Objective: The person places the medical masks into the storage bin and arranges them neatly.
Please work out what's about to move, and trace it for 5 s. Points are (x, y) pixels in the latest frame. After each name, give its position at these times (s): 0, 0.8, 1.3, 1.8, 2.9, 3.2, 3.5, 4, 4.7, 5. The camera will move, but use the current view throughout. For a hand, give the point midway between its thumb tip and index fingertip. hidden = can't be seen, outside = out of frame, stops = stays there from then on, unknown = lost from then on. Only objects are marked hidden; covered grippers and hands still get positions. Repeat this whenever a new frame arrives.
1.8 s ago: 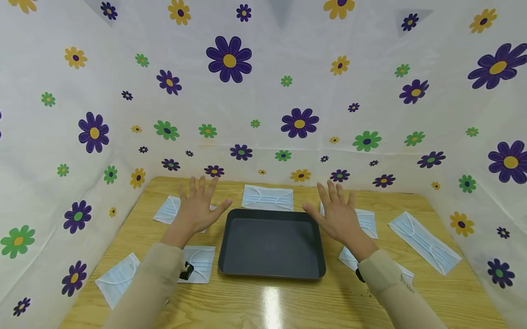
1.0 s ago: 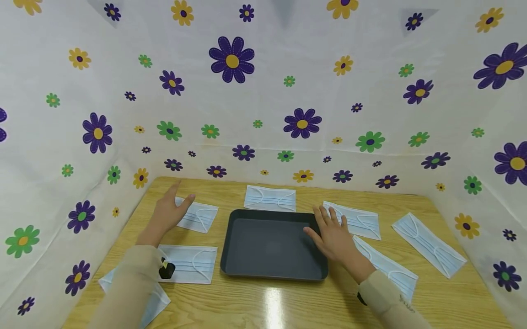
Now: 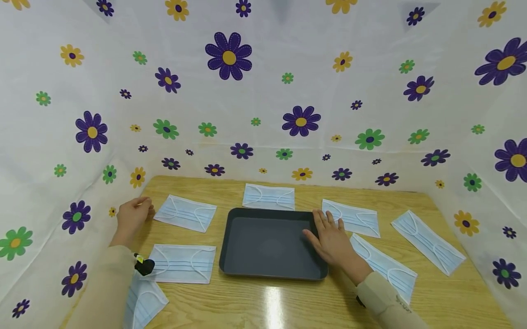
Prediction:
light blue medical mask: (186, 213) (186, 213) (187, 213) (188, 215) (186, 210) (186, 206) (189, 204) (203, 210) (233, 222) (244, 225)
left hand: (155, 197) (162, 202) (165, 206) (168, 209) (165, 203) (167, 198) (170, 196) (185, 200) (214, 209) (225, 210)

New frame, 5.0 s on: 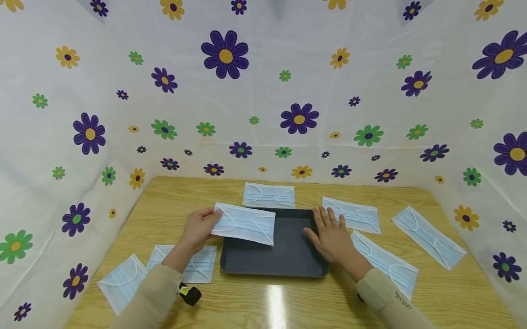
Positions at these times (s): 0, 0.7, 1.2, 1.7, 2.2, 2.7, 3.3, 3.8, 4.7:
light blue medical mask: (244, 224) (256, 230) (264, 235) (270, 240) stops
left hand: (225, 209) (239, 214) (244, 219) (246, 226) (237, 221) (200, 217) (161, 229) (154, 237) (165, 239)

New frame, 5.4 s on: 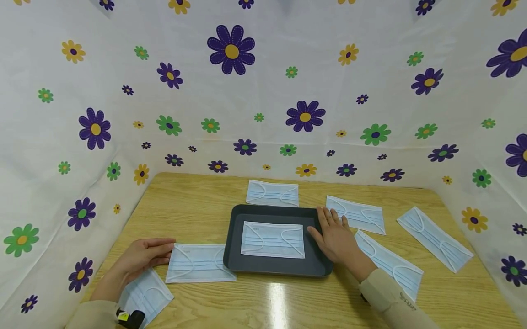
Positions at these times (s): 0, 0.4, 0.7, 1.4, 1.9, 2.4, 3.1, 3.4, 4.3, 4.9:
light blue medical mask: (200, 262) (199, 262) (193, 258) (191, 253) (186, 243) (188, 233) (223, 228) (237, 229) (271, 235) (275, 237)
left hand: (180, 242) (180, 244) (176, 240) (177, 237) (168, 230) (171, 223) (203, 214) (218, 213) (252, 215) (257, 217)

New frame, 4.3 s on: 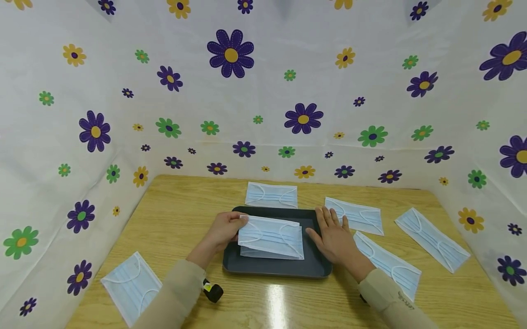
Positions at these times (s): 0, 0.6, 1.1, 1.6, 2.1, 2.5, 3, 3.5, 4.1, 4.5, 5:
left hand: (251, 217) (256, 219) (254, 220) (253, 220) (253, 219) (253, 218) (245, 214) (225, 209) (183, 222) (156, 231) (145, 236)

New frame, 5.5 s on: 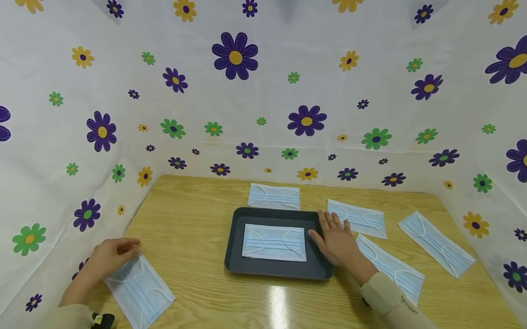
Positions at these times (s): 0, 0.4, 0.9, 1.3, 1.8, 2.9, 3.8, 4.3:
light blue medical mask: (140, 290) (140, 290) (141, 289) (151, 277) (162, 269) (170, 245) (213, 231) (233, 229)
left hand: (146, 245) (145, 248) (144, 250) (143, 244) (152, 240) (152, 226) (192, 214) (213, 211)

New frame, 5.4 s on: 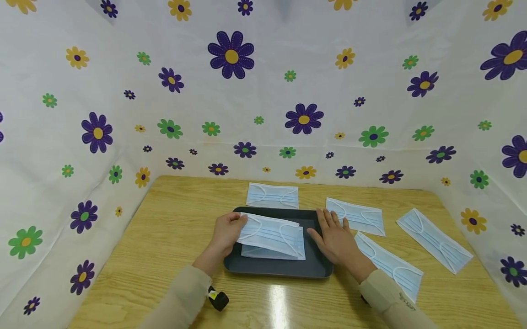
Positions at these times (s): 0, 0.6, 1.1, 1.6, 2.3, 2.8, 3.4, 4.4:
left hand: (249, 215) (252, 215) (254, 219) (252, 218) (244, 217) (245, 216) (240, 191) (243, 190)

